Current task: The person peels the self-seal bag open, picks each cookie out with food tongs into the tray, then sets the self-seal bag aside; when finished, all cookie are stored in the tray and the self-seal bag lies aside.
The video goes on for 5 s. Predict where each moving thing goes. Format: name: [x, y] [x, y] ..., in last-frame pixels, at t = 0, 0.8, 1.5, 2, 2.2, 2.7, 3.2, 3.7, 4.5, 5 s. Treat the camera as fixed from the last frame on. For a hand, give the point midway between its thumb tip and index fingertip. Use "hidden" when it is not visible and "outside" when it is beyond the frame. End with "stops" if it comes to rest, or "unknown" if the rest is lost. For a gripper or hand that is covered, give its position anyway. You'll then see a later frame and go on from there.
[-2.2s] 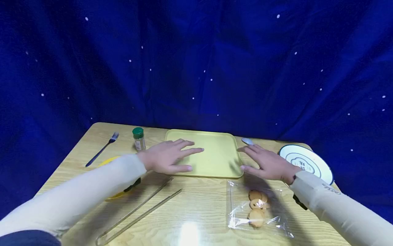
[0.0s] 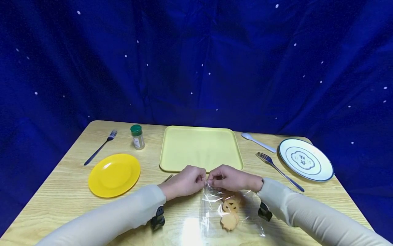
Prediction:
clear self-seal bag: [232, 211] [232, 210] [229, 207] [229, 207] [228, 207] [229, 208] [226, 209] [226, 208] [224, 208] [223, 208]
left hand: [204, 180] [202, 179] [200, 188] [199, 188] [194, 188] [196, 201] [194, 203] [193, 209] [190, 215] [184, 208]
right hand: [211, 183] [213, 182] [215, 179] [213, 181] [213, 181] [211, 182] [212, 185] [217, 183] [230, 186] [230, 185]

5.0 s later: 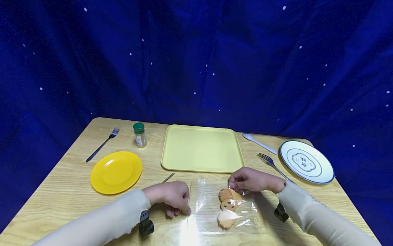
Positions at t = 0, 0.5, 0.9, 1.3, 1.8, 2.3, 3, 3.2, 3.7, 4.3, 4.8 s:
clear self-seal bag: [224, 207] [223, 207] [223, 207] [222, 207] [221, 207] [221, 205] [220, 205] [221, 205] [221, 204] [222, 200] [222, 199]
metal food tongs: [167, 179] [167, 179] [167, 179] [167, 179] [167, 179] [161, 187] [153, 197] [147, 202] [146, 194] [156, 196] [159, 191]
left hand: [186, 207] [195, 203] [199, 200] [202, 191] [201, 192] [199, 186] [150, 203] [142, 207] [143, 197] [157, 195] [157, 191]

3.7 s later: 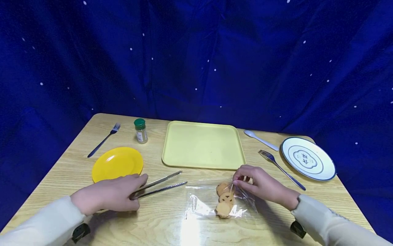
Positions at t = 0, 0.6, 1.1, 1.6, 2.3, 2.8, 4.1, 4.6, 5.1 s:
metal food tongs: [146, 191] [157, 193] [160, 188] [162, 189] [190, 186] [185, 188] [156, 135] [165, 138] [164, 139]
golden cookie with holes: [227, 197] [227, 197] [227, 197] [227, 197] [227, 197] [227, 189] [179, 128] [183, 131] [183, 131]
left hand: [144, 193] [158, 191] [158, 187] [159, 189] [186, 191] [179, 192] [149, 142] [158, 142] [160, 143]

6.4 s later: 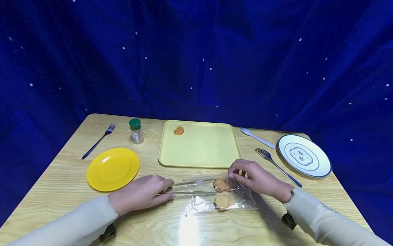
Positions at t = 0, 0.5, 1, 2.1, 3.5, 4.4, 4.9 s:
clear self-seal bag: [220, 193] [221, 191] [221, 191] [221, 190] [222, 188] stops
metal food tongs: [177, 189] [184, 187] [184, 187] [155, 161] [178, 141] [150, 180] [175, 180]
chocolate chip cookie: [219, 184] [219, 184] [218, 184] [193, 152] [199, 133] stops
left hand: [173, 192] [179, 190] [179, 190] [154, 165] [176, 145] [151, 184] [173, 184]
right hand: [229, 174] [228, 173] [228, 173] [237, 171] stops

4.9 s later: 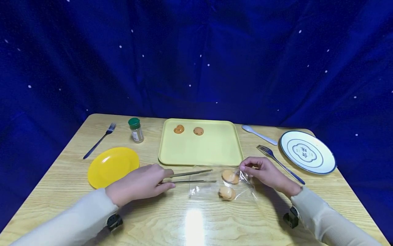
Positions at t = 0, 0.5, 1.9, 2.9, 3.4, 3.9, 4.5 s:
metal food tongs: [175, 179] [192, 179] [148, 159] [200, 139] [197, 139] [169, 150] [163, 183]
plain round pale cookie: [228, 176] [228, 176] [183, 147] [220, 132] stops
left hand: [172, 183] [188, 184] [145, 166] [196, 145] [194, 143] [168, 155] [162, 187]

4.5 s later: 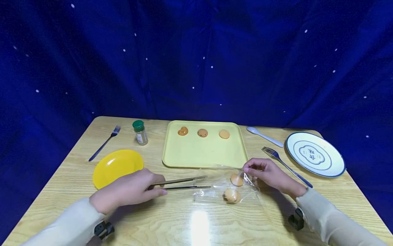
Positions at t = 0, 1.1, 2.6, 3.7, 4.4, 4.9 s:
metal food tongs: [166, 186] [203, 181] [164, 178] [183, 171] [173, 175] [200, 175]
left hand: [166, 190] [197, 185] [159, 183] [175, 176] [166, 178] [192, 181]

